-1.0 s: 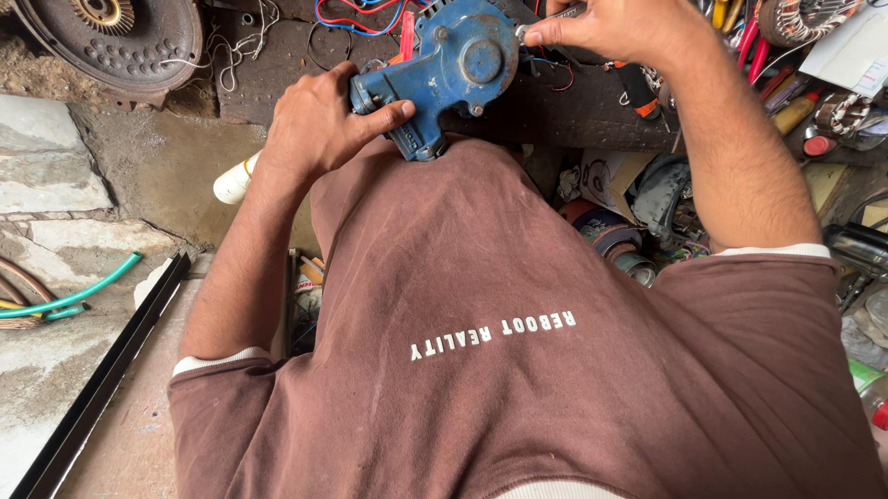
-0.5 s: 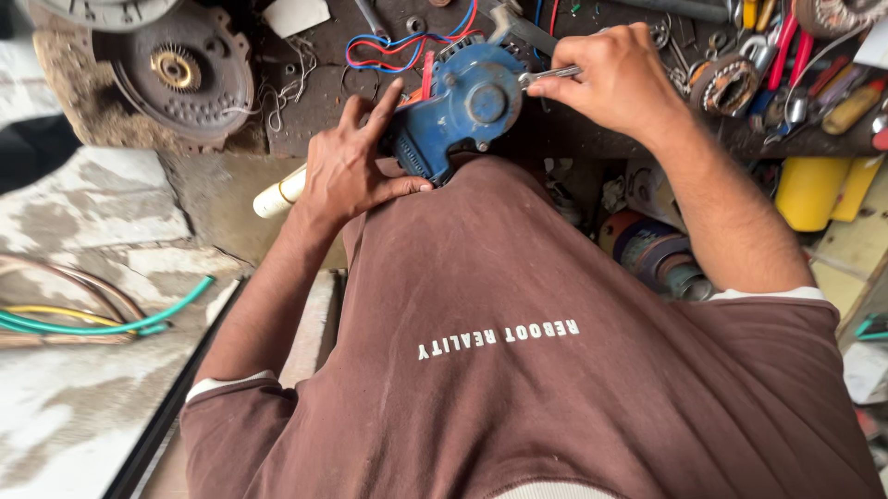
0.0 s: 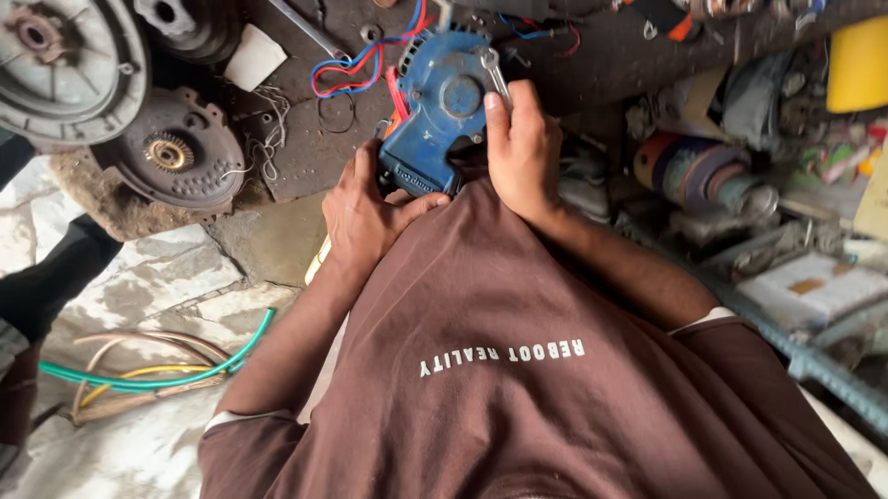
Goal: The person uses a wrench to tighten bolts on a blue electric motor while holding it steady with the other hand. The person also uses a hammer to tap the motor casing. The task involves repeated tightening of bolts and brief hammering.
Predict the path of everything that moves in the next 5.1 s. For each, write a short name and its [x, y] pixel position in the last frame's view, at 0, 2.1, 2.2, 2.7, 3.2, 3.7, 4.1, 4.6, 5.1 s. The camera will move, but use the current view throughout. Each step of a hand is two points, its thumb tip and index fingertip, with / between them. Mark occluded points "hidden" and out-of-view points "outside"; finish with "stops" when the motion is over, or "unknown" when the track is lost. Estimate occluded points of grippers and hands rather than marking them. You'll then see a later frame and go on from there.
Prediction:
small steel wrench: [499, 83] hidden [524, 32] [510, 69] [554, 41] [548, 32] [551, 19] [540, 20] [535, 23]
left hand: [447, 201]/[373, 138] [454, 192]/[387, 128] [453, 191]/[386, 123] [451, 189]/[377, 125] [443, 197]/[384, 130] [448, 198]/[384, 135] stops

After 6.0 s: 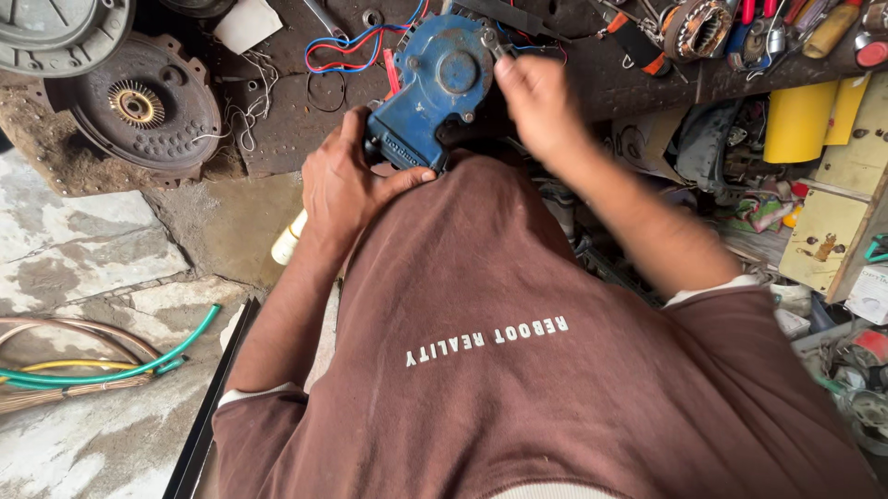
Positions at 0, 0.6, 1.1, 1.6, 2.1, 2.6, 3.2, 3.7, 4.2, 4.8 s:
blue electric pump motor: [434, 86] [447, 94] [450, 101] [456, 99] [455, 116] [420, 106] [427, 110] [436, 110] stops
small steel wrench: [502, 58] [552, 46] [528, 49] [525, 23] [540, 51] [489, 86] [492, 147] [522, 39] [516, 27] [525, 58]
left hand: [437, 177]/[371, 112] [442, 184]/[381, 120] [440, 189]/[376, 129] [450, 189]/[386, 121] [451, 199]/[387, 127] [421, 194]/[351, 120] [420, 195]/[361, 121] [432, 195]/[370, 131] [441, 195]/[375, 143] [445, 197]/[377, 128]
right hand: [498, 59]/[523, 95] [557, 51]/[550, 46] [513, 60]/[516, 44] [516, 52]/[523, 34] [523, 76]/[547, 48] [483, 93]/[492, 107] [507, 157]/[510, 186] [505, 66]/[532, 37] [508, 67]/[513, 27] [512, 70]/[543, 57]

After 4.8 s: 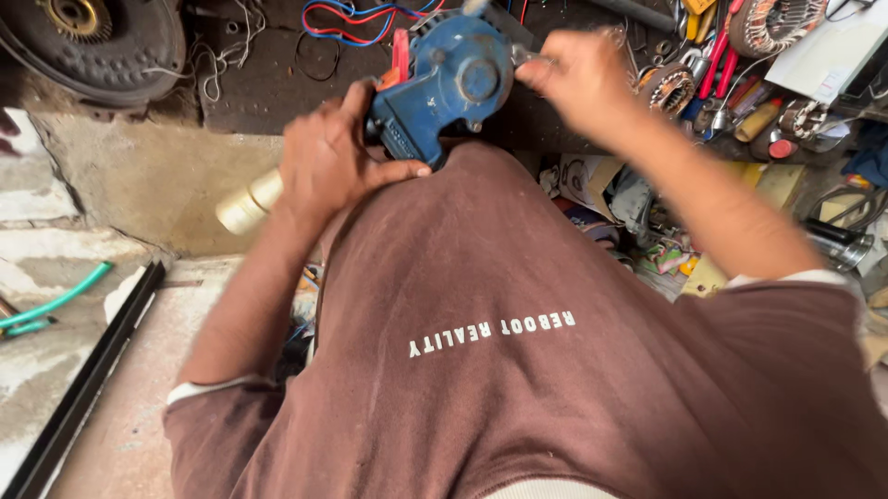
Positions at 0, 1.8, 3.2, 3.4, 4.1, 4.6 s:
blue electric pump motor: [447, 86] [492, 102] [477, 94] [477, 98] [470, 99] [469, 79]
small steel wrench: [536, 60] [561, 35] [585, 62] [587, 62] [568, 77] [536, 75]
left hand: [430, 178]/[369, 85] [464, 183]/[406, 110] [453, 180]/[400, 98] [452, 184]/[401, 103] [450, 185]/[394, 99] [453, 171]/[388, 81]
right hand: [521, 67]/[551, 65] [554, 73]/[557, 41] [569, 69]/[590, 69] [566, 71]/[592, 74] [554, 73]/[573, 98] [538, 50]/[539, 80]

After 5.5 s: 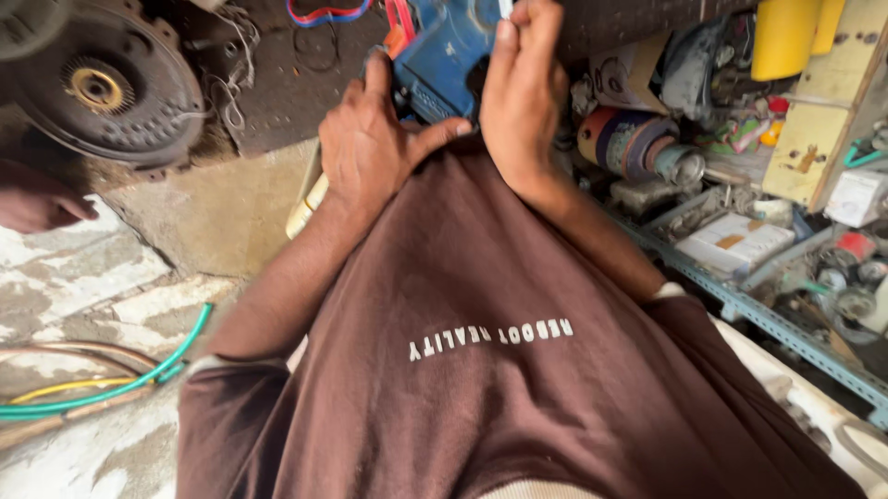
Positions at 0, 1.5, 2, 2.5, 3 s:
blue electric pump motor: [451, 44] outside outside outside outside
small steel wrench: [506, 8] hidden outside outside outside
left hand: [472, 134]/[381, 54] [551, 38]/outside [496, 47]/outside [468, 45]/outside [442, 41]/outside

